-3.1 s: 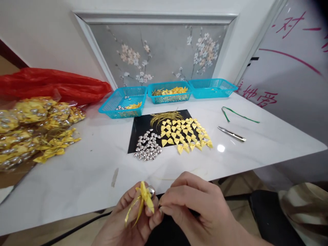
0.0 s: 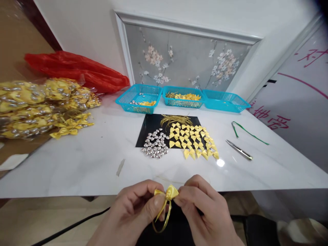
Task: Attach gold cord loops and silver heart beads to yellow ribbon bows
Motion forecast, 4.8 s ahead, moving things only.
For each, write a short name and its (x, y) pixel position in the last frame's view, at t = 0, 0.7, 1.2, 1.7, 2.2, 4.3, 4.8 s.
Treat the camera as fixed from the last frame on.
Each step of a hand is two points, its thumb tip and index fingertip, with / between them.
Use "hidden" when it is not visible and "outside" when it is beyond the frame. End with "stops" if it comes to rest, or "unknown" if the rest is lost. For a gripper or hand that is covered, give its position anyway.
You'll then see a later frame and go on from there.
yellow ribbon bow with gold loop and silver bead: (168, 194) (170, 200) (169, 199) (169, 199) (170, 198) (162, 201) (166, 165)
left hand: (168, 194)/(166, 203) (167, 199)/(168, 214) (165, 198)/(166, 212) (166, 198)/(166, 213) (168, 197)/(170, 212) (161, 196)/(155, 213) (169, 165)/(166, 160)
right hand: (181, 194)/(174, 204) (178, 199)/(172, 207) (177, 199)/(172, 211) (176, 201)/(171, 211) (173, 202)/(172, 210) (296, 94)/(297, 92) unknown

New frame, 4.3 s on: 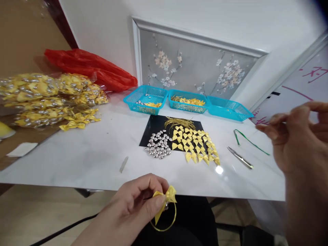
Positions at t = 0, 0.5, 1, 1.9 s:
yellow ribbon bow with gold loop and silver bead: (167, 197) (168, 165) (169, 173) (173, 185)
sewing needle with yellow thread: hidden hidden (161, 228) (182, 189)
left hand: (166, 193)/(158, 208) (172, 165)/(169, 161) (171, 174)/(164, 180) (174, 182)/(169, 191)

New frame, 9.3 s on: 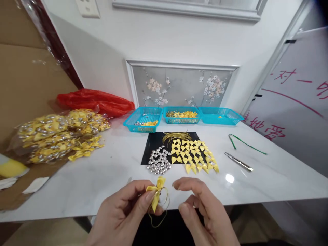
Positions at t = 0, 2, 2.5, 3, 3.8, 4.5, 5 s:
yellow ribbon bow with gold loop and silver bead: (157, 189) (132, 179) (133, 180) (148, 192) (158, 192) (157, 185) (159, 193)
sewing needle with yellow thread: hidden hidden hidden (221, 178) (180, 173) (161, 228) hidden
left hand: (155, 188)/(158, 199) (126, 181)/(126, 183) (129, 180)/(129, 185) (140, 186)/(144, 200) (150, 188)/(152, 204) (148, 186)/(148, 194) (153, 188)/(150, 202)

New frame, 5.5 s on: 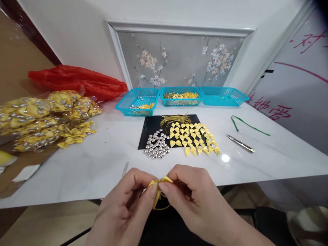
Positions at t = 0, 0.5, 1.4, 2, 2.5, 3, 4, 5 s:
yellow ribbon bow with gold loop and silver bead: (159, 184) (161, 180) (157, 170) (164, 176) (162, 173) (162, 173) (165, 183) (161, 180)
sewing needle with yellow thread: hidden hidden hidden (173, 177) hidden hidden (168, 194) hidden
left hand: (156, 185)/(159, 193) (154, 180)/(155, 191) (153, 168)/(152, 167) (154, 183)/(163, 188) (164, 178)/(166, 186) (165, 182)/(166, 188) (160, 194)/(163, 204) (161, 178)/(161, 191)
right hand: (161, 186)/(176, 201) (165, 181)/(172, 194) (175, 180)/(175, 187) (177, 175)/(177, 191) unknown

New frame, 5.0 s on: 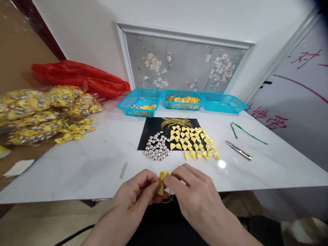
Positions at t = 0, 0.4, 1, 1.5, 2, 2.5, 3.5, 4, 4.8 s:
yellow ribbon bow with gold loop and silver bead: (162, 182) (164, 180) (163, 188) (164, 176) (167, 182) (158, 172) (164, 185) (158, 182) (168, 188)
sewing needle with yellow thread: hidden hidden hidden hidden (184, 166) (179, 165) (169, 156) (229, 128) (203, 160)
left hand: (162, 180)/(161, 193) (163, 186)/(162, 198) (161, 183)/(162, 195) (158, 182)/(160, 197) (158, 184)/(159, 198) (149, 179)/(152, 193) (149, 189)/(152, 208) (148, 190)/(150, 205) (156, 194)/(156, 211)
right hand: (173, 178)/(167, 190) (173, 179)/(165, 185) (170, 183)/(161, 188) (168, 169)/(168, 177) (186, 152)/(187, 147) (181, 160)/(177, 165) (178, 154)/(169, 159) (238, 128)/(227, 132) (210, 159)/(202, 163)

